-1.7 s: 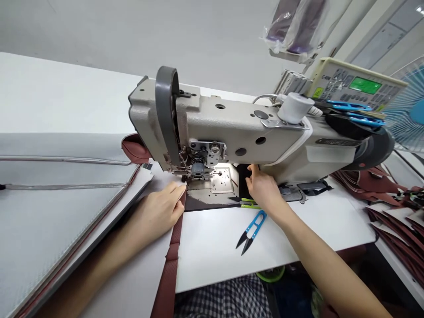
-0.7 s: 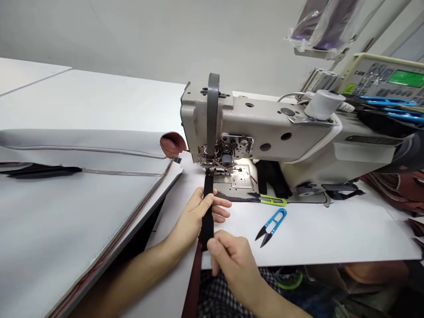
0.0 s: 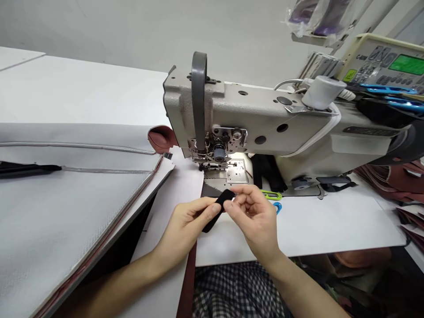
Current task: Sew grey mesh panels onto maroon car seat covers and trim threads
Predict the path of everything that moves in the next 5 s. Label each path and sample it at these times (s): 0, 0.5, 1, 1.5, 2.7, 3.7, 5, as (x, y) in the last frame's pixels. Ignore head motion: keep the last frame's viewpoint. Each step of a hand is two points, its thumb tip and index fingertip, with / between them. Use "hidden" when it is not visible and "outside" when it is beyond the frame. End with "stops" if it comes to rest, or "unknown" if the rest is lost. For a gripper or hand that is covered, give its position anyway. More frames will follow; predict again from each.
grey and maroon car seat cover: (83, 212) (81, 211) (89, 202) (87, 202) (80, 216) (96, 185) (82, 196)
black elastic strap: (220, 206) (195, 180) (197, 176) (197, 169) (188, 163) hidden hidden
left hand: (222, 205)/(224, 217) (189, 176)/(192, 180) (194, 172)/(195, 178) (193, 172)/(200, 174) (184, 220)/(199, 216) (191, 190)/(197, 191) (190, 194)/(202, 194)
right hand: (224, 204)/(229, 195) (209, 199)/(192, 194) (206, 201)/(191, 200) (209, 190)/(193, 189) (182, 263)/(177, 243) (188, 216)/(183, 205) (188, 219)/(184, 206)

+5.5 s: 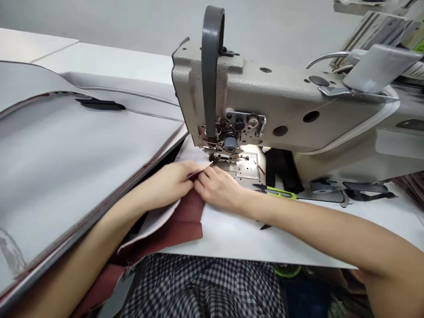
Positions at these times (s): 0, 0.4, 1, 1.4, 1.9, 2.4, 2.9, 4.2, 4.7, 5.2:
grey and maroon car seat cover: (89, 172) (103, 170) (107, 156) (118, 154) (118, 131) (129, 127) (88, 142) (88, 142) (93, 129) (104, 126)
black elastic strap: hidden hidden hidden hidden hidden (271, 168) (273, 168) (201, 204) (205, 182) (207, 170)
blue thread snips: (272, 222) (282, 210) stops
left hand: (191, 180)/(206, 176) (191, 187)/(205, 184) (195, 174)/(201, 175) (194, 200)/(204, 200) (198, 178)/(200, 183) (204, 189)/(212, 185) (273, 205)/(274, 189) (201, 205)/(207, 202) (198, 179)/(197, 186) (201, 164)/(198, 173)
right hand: (200, 186)/(200, 185) (181, 265)/(176, 245) (195, 229)/(191, 222) (196, 226)/(190, 219) (199, 204)/(192, 194) (281, 176)/(267, 182) (285, 168)/(274, 166) (220, 194)/(220, 185) (209, 191)/(205, 191) (210, 201)/(205, 194)

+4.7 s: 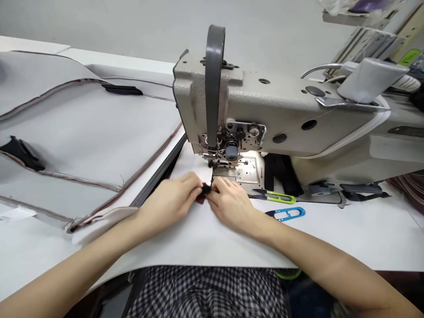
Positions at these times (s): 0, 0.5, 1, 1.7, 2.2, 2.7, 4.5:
grey and maroon car seat cover: (93, 141) (105, 138) (101, 137) (94, 125) (102, 122) (94, 122) (49, 110)
black elastic strap: (206, 188) (208, 177) (205, 180) (209, 165) (195, 164) stops
left hand: (200, 186)/(198, 193) (202, 171)/(199, 180) (202, 176)/(202, 175) (203, 162)/(203, 168) (194, 179)/(205, 183) (198, 180)/(205, 186) (194, 125)/(191, 110)
right hand: (210, 197)/(206, 197) (211, 207)/(206, 200) (211, 208)/(205, 202) (211, 193)/(204, 180) (213, 187)/(205, 186) (219, 183)/(204, 182) (219, 183)/(205, 179)

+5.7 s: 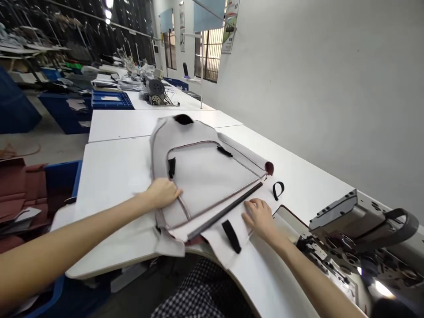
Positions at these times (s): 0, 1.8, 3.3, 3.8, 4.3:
grey and maroon car seat cover: (202, 177) (226, 192) (191, 213) (210, 207) (251, 172)
left hand: (179, 190)/(167, 196) (283, 177)/(276, 177) unknown
right hand: (241, 212)/(240, 206) (242, 244)/(239, 231) (270, 212)/(270, 214) (274, 209)/(275, 210) (286, 224)/(287, 229)

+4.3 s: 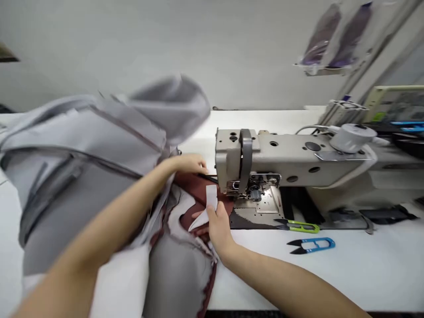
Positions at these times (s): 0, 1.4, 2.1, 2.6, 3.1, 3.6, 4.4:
grey and maroon car seat cover: (113, 199) (133, 212) (132, 221) (134, 228) (136, 226) (132, 223) (137, 225)
left hand: (213, 166)/(208, 166) (227, 199)/(224, 200) (227, 197)/(223, 199) (227, 194)/(224, 198) (233, 204)/(229, 203) (221, 212)/(227, 210) (227, 205)/(230, 209)
right hand: (207, 205)/(210, 208) (227, 228)/(224, 229) (232, 216)/(228, 222) (232, 217)/(228, 221) (232, 218)/(227, 221) (229, 225)/(226, 221) (228, 228)/(225, 230)

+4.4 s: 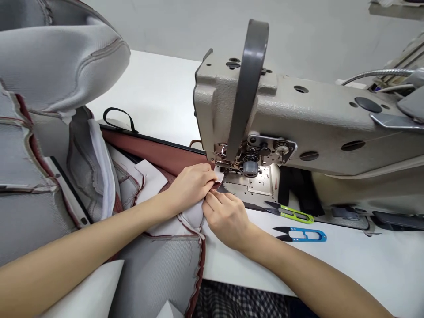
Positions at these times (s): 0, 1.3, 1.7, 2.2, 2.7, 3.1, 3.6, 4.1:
grey and maroon car seat cover: (86, 181) (91, 183) (90, 179) (98, 180) (98, 183) (97, 182) (103, 177) (119, 174)
left hand: (212, 178)/(217, 183) (210, 179)/(215, 183) (202, 180)/(215, 179) (208, 188)/(212, 193) (217, 178)/(221, 183) (238, 276)/(237, 258) (194, 207)/(196, 217) (201, 198)/(211, 200)
right hand: (208, 203)/(206, 204) (216, 194)/(212, 198) (216, 191)/(211, 190) (210, 201)/(208, 203) (220, 190)/(213, 192) (222, 190)/(217, 196) (214, 204)/(216, 212) (225, 205)/(220, 212)

